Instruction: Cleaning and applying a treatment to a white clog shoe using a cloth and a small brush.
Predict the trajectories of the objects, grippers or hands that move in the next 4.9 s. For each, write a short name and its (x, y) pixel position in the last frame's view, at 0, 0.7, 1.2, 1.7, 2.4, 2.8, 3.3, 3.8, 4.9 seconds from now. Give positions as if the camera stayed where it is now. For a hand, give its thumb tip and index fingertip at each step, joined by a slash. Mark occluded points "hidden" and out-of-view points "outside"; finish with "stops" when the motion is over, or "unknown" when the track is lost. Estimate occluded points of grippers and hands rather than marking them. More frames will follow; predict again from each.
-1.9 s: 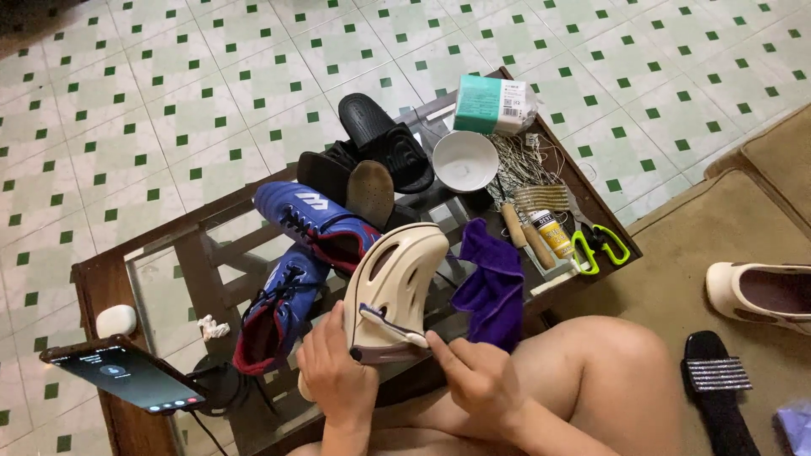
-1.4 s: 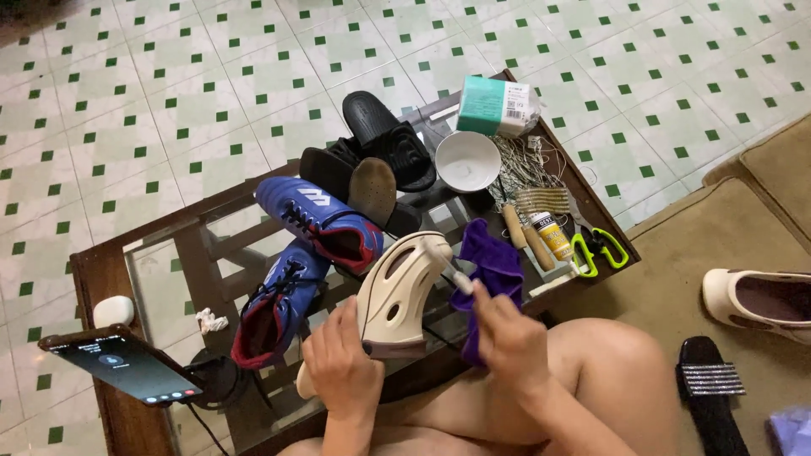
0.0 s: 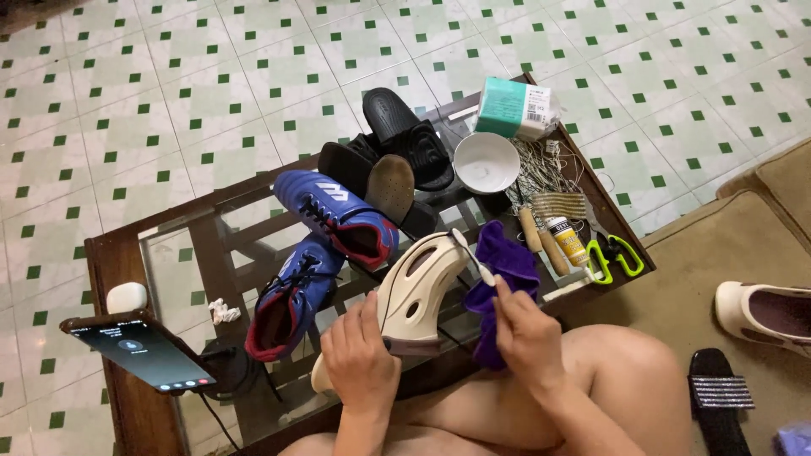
white and blue toothbrush: (484, 271) (453, 280) (446, 298) (476, 286) (485, 282) (433, 340) (478, 291) (481, 287) (510, 188)
left hand: (360, 334)/(370, 296) (358, 335)/(371, 295) (356, 329)/(353, 292) (360, 330)/(366, 295) (360, 332)/(369, 296) (362, 331)/(370, 294) (359, 337)/(369, 294) (368, 361)/(360, 309) (373, 340)/(360, 304)
right hand: (497, 301)/(496, 276) (477, 310)/(470, 282) (483, 335)/(465, 304) (493, 317)/(489, 291) (495, 307)/(492, 289) (463, 368)/(453, 342) (496, 322)/(490, 297) (501, 323)/(495, 292) (520, 213)/(531, 203)

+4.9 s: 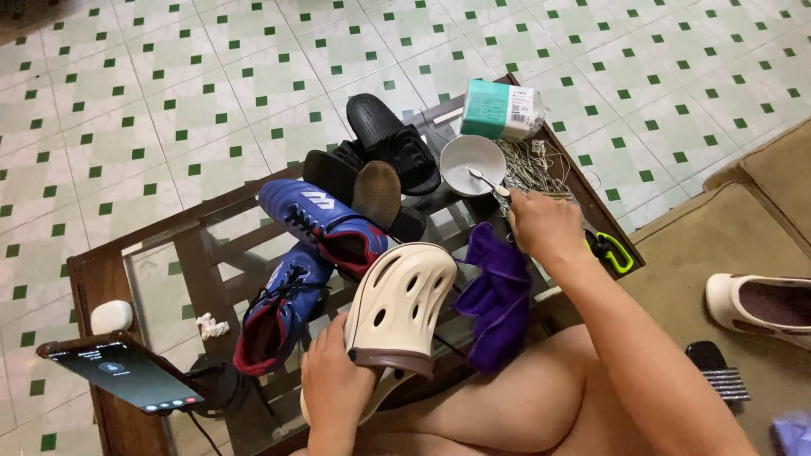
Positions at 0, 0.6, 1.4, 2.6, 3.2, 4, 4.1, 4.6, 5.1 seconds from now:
white and blue toothbrush: (499, 189) (499, 208) (453, 308) (457, 276) (476, 278) (492, 285) (461, 315) (469, 285) (493, 258)
left hand: (367, 348)/(352, 313) (359, 349)/(375, 317) stops
right hand: (510, 213)/(520, 203) (520, 232)/(511, 215) (494, 328)/(469, 307) (491, 298)/(465, 272) (516, 313)/(493, 278) (514, 315)/(508, 288) (500, 344)/(482, 316) (505, 317)/(486, 286) (517, 287)/(509, 260)

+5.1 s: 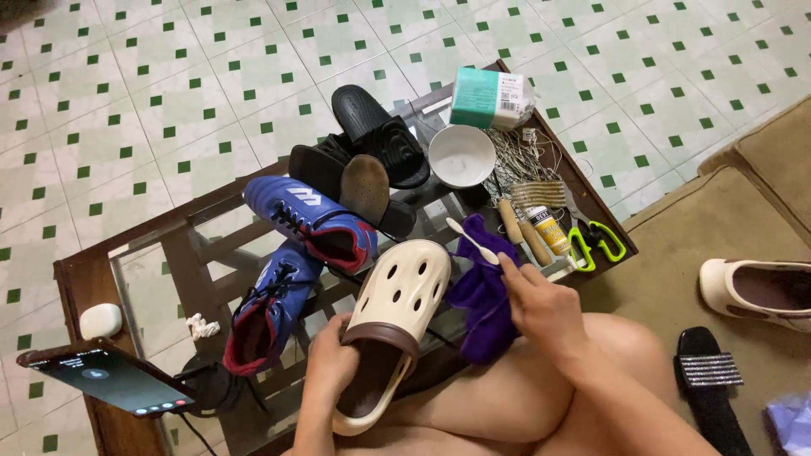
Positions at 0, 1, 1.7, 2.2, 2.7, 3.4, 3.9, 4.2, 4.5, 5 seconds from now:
white and blue toothbrush: (485, 252) (471, 264) (466, 269) stops
right hand: (510, 280)/(501, 254) (489, 290)/(485, 267) (485, 294)/(478, 271) stops

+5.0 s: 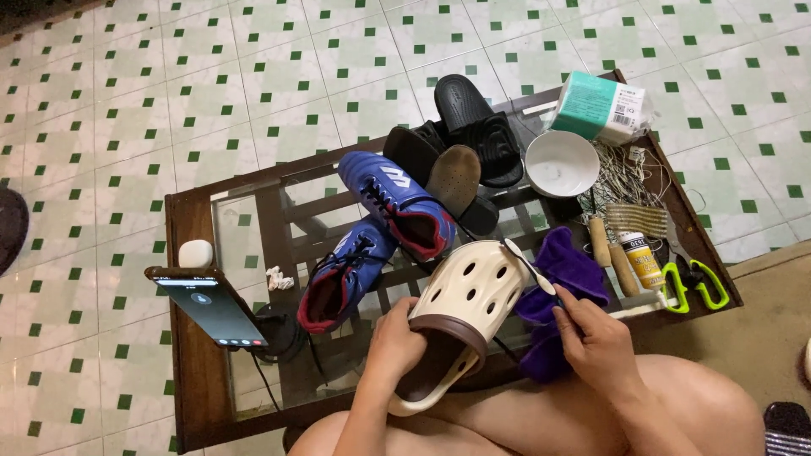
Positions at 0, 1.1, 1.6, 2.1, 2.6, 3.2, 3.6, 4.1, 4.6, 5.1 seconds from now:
white and blue toothbrush: (542, 281) (509, 321) (534, 271) (498, 302) (517, 297) (511, 328) (515, 340) (538, 310) (544, 303) (523, 313)
left hand: (414, 336)/(423, 304) (416, 337)/(424, 282) (415, 326)/(429, 285) stops
right hand: (558, 311)/(556, 286) (542, 349)/(528, 323) (560, 299)/(550, 274) (546, 326)/(508, 303) (558, 323)/(536, 296) (557, 357)/(534, 332) (566, 382)/(539, 342) (581, 342)/(558, 311) (587, 345)/(563, 305) (572, 346)/(545, 313)

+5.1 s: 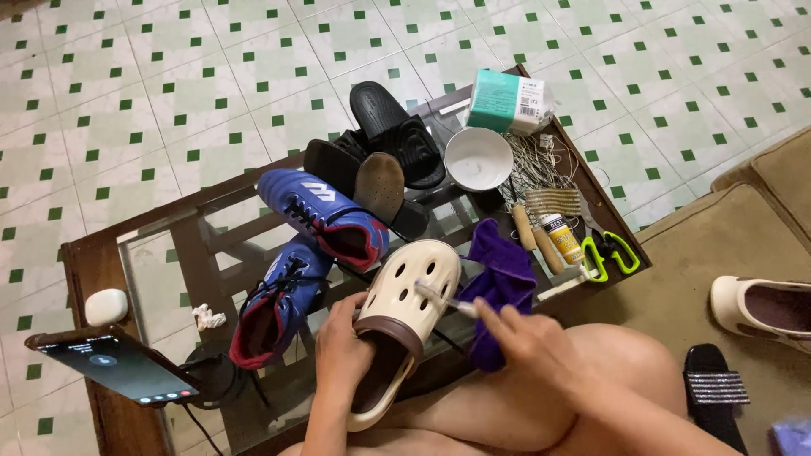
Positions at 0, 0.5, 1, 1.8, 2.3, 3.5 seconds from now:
white and blue toothbrush: (463, 307) (492, 262) (487, 273) (463, 310) (481, 279) (475, 288)
left hand: (361, 333)/(369, 297) (358, 336)/(370, 296) (349, 328)/(365, 294) (350, 325)/(363, 295) (354, 325)/(369, 294) (347, 324)/(368, 294)
right hand: (511, 329)/(481, 303) (515, 291)/(507, 261) (520, 298)/(503, 270) (511, 333)/(483, 303) (517, 302)/(497, 277) (504, 313)/(490, 285)

